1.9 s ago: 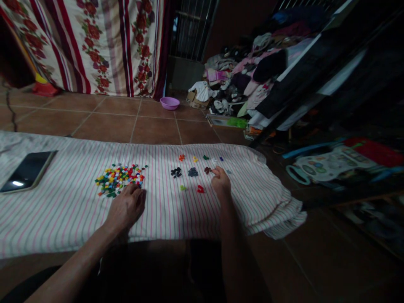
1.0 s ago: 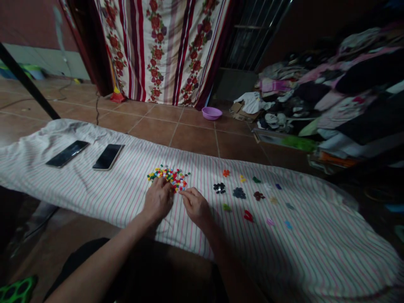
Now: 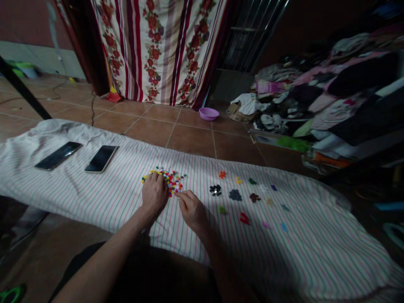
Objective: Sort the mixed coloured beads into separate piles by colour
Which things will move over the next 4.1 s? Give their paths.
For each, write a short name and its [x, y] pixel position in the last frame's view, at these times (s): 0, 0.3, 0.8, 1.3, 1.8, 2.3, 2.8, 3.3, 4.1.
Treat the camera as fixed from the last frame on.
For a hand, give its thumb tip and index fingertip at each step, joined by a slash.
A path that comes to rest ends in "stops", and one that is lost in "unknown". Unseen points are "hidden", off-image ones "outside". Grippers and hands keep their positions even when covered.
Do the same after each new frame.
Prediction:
brown bead: hidden hidden [183, 193] [190, 197] [250, 195] [260, 204] [260, 203] [258, 200] hidden
left hand: [163, 183]/[164, 183] [163, 185]/[164, 183] [181, 193]/[181, 194] [193, 198]/[188, 203] [192, 197]/[190, 202] [192, 198]/[190, 200] [188, 196]/[187, 199] [189, 197]/[188, 199] [189, 203]/[189, 209]
right hand: [182, 199]/[174, 194] [182, 198]/[174, 195] [183, 200]/[180, 192] [191, 202]/[188, 200] [250, 199]/[248, 195] [264, 209]/[261, 205] [269, 211]/[259, 203] [268, 215]/[257, 202] [248, 198]/[244, 188]

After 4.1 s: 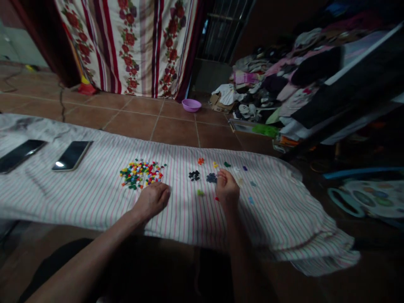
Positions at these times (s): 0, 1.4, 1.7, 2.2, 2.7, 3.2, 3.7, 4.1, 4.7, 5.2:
dark grey bead: hidden hidden hidden hidden hidden hidden hidden [159, 191] [166, 187] [182, 184]
left hand: [168, 189]/[168, 195] [127, 182]/[132, 178] [130, 182]/[136, 178] [135, 181]/[139, 178] [137, 180]/[139, 178] [140, 177]/[140, 177] [151, 190]/[152, 192] [158, 193]/[159, 197] [152, 193]/[156, 199] [154, 195]/[157, 198]
right hand: [221, 178]/[218, 170] [162, 189]/[153, 187] [162, 188]/[153, 187] [161, 188]/[153, 188] [162, 189]/[153, 187] [164, 190]/[155, 188] [168, 193]/[160, 190] [161, 195]/[155, 190] [165, 189]/[164, 186] [182, 188]/[182, 185]

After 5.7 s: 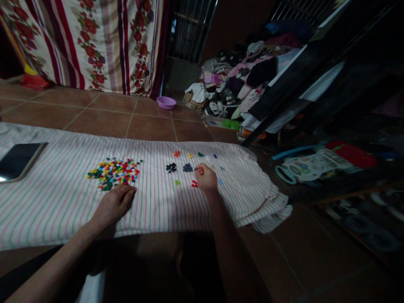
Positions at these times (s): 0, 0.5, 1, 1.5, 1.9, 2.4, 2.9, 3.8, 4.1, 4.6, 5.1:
dark grey bead: hidden hidden hidden hidden hidden hidden hidden [106, 175] [115, 177] [125, 180] [136, 180]
left hand: [133, 191]/[135, 193] [134, 191]/[135, 192] [133, 190]/[135, 193] [133, 191]/[137, 194] [129, 190]/[131, 194] [85, 187]/[88, 188] [94, 189]/[98, 186] stops
right hand: [197, 172]/[194, 169] [195, 174]/[191, 171] [194, 173]/[190, 170] [185, 170]/[182, 169] [145, 181]/[140, 182] [116, 185]/[113, 185] [109, 178]/[107, 179] [110, 177]/[106, 177] [114, 181]/[116, 176] [125, 184]/[128, 179] [139, 180]/[140, 176]

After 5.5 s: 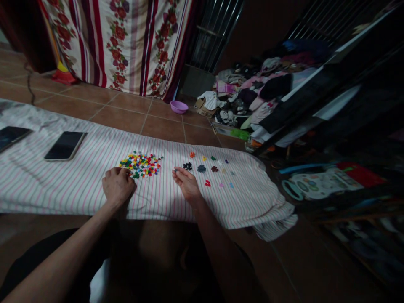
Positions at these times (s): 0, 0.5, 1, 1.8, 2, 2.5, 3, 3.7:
dark grey bead: [174, 171] [208, 170] [209, 171] [206, 172] hidden hidden hidden hidden
right hand: [176, 172]/[176, 169] [207, 171]/[208, 168] [208, 172]/[209, 172] [208, 174]/[206, 173] [209, 173]/[206, 172] [168, 164]/[163, 164] [140, 169]/[138, 168] [146, 168]/[141, 166]

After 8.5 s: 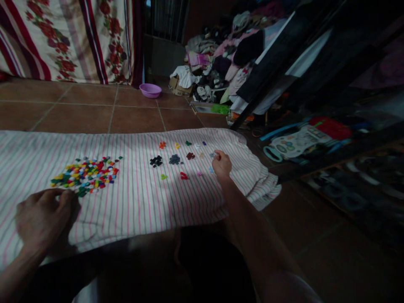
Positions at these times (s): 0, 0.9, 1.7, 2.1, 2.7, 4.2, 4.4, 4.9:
light grey bead: hidden hidden [40, 190] [68, 188] [91, 197] hidden [216, 157] [213, 155]
right hand: [217, 157]/[214, 152] [218, 156]/[215, 151] [116, 195]/[108, 194] [112, 193]/[105, 186] [117, 195]/[115, 194] unknown

